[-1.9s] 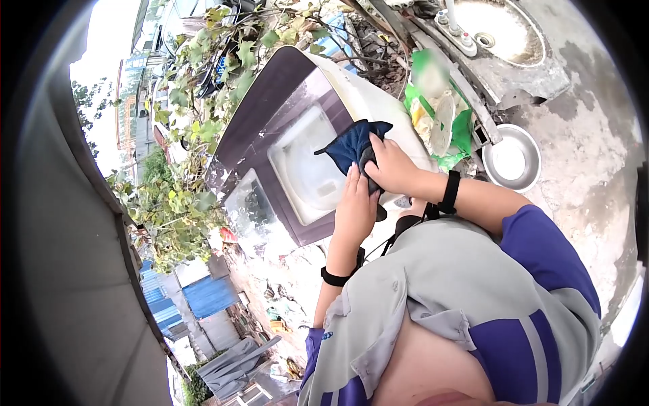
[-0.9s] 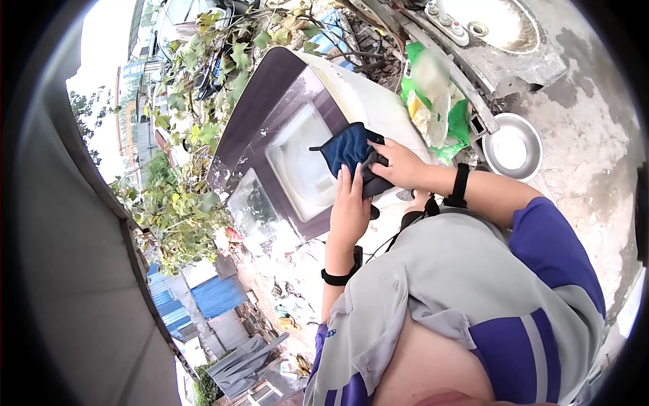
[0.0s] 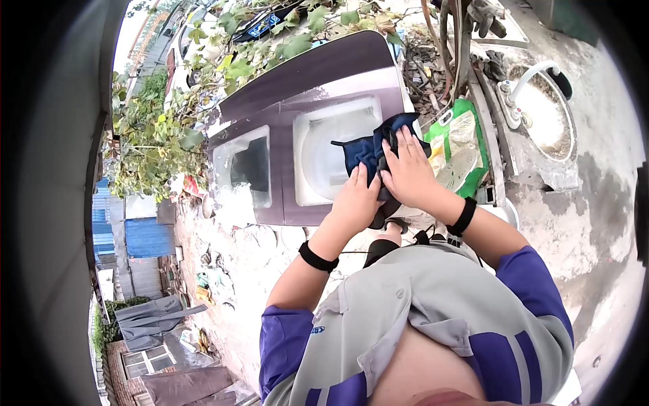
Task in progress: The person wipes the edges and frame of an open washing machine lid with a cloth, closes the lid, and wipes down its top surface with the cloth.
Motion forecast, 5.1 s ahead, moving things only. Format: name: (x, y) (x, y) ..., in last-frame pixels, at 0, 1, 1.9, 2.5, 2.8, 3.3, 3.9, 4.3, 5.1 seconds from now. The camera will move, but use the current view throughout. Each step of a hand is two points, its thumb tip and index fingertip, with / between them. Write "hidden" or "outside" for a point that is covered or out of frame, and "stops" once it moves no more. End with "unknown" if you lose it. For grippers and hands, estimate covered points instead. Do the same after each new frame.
dark blue and gray cloth: (377, 149) (330, 53) (354, 69) (354, 79) (363, 66) (369, 56) (376, 57) (371, 48) (372, 76)
left hand: (379, 202)/(376, 173) (339, 77)/(325, 57) (358, 118)/(352, 82) (352, 112)/(359, 66) (351, 99)/(368, 63) (354, 91)/(365, 51) (361, 91)/(370, 58) (367, 68)/(370, 50) (361, 103)/(371, 75)
right hand: (385, 172)/(386, 140) (336, 51)/(338, 26) (362, 89)/(362, 62) (364, 95)/(364, 68) (369, 91)/(371, 69) (369, 80)/(364, 57) (373, 89)/(369, 68) (372, 77)/(367, 54) (376, 100)/(372, 76)

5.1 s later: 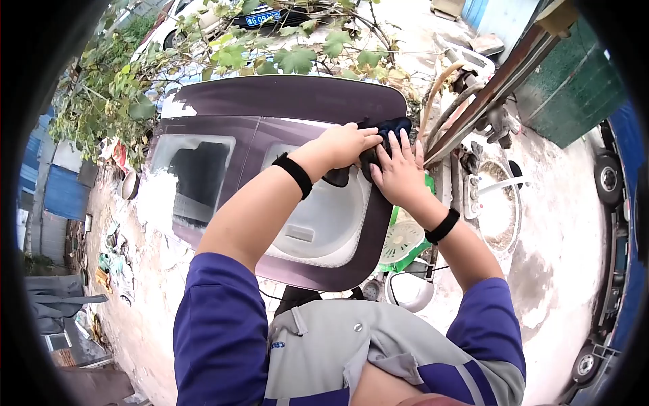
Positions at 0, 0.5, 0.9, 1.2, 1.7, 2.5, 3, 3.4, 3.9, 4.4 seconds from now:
dark blue and gray cloth: (379, 140) (366, 112) (257, 106) (199, 123) (242, 151) (282, 132) (261, 117) (248, 196) (314, 253) (405, 229)
left hand: (355, 163)/(379, 138) (360, 127)/(370, 96) (255, 118)/(247, 98) (200, 136)/(190, 134) (237, 169)/(230, 157) (280, 155)/(272, 131) (260, 130)/(246, 115) (251, 217)/(236, 197) (316, 280)/(303, 257) (395, 252)/(396, 226)
right hand: (373, 167)/(379, 140) (374, 125)/(372, 97) (263, 110)/(253, 93) (201, 124)/(199, 109) unknown

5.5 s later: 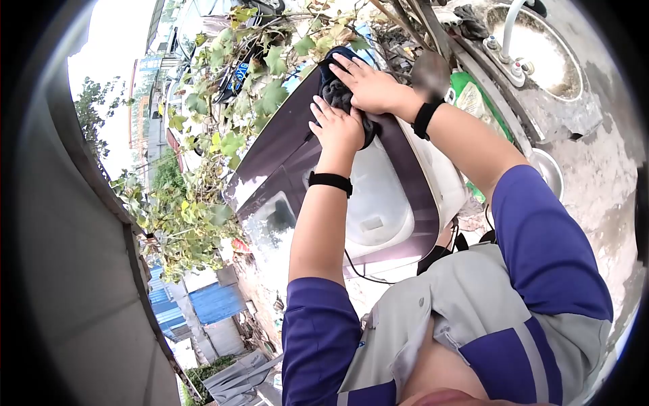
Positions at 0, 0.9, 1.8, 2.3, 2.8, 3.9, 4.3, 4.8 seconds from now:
dark blue and gray cloth: (340, 87) (427, 197) (430, 175) (437, 189) (423, 159) (436, 222) (422, 257) (351, 277)
left hand: (356, 108)/(325, 106) (438, 228)/(415, 201) (441, 212)/(436, 185) (444, 229)/(447, 205) (435, 202)/(429, 179) (445, 252)/(447, 240) (408, 280)/(415, 275) (346, 290)/(349, 285)
right hand: (356, 97)/(332, 65) (448, 209)/(428, 174) (431, 184)/(417, 150) (440, 202)/(429, 179) (426, 168)/(412, 134) (444, 228)/(442, 207) (424, 255)/(431, 247) (362, 282)/(358, 275)

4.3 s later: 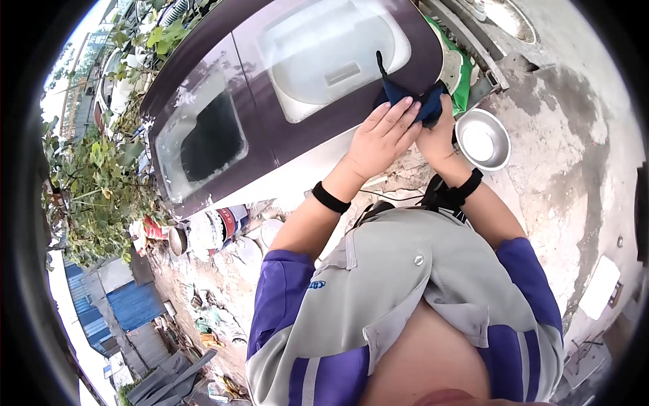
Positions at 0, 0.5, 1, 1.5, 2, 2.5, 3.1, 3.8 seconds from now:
dark blue and gray cloth: (420, 104) (304, 164) (347, 148) (404, 119) (281, 179) (312, 163) (441, 96) (348, 150)
left hand: (406, 136)/(417, 123) (294, 191)/(298, 179) (337, 168)/(343, 157) (384, 143)/(389, 133) (282, 187)/(276, 183) (309, 171)/(306, 165) (429, 123)/(438, 105) (342, 179)/(331, 160)
right hand: (415, 117)/(427, 97) (317, 178)/(316, 157) (360, 153)/(354, 143) (405, 122)/(411, 104) (286, 194)/(294, 175) (321, 171)/(317, 156) (443, 102)/(448, 94) (361, 138)/(376, 130)

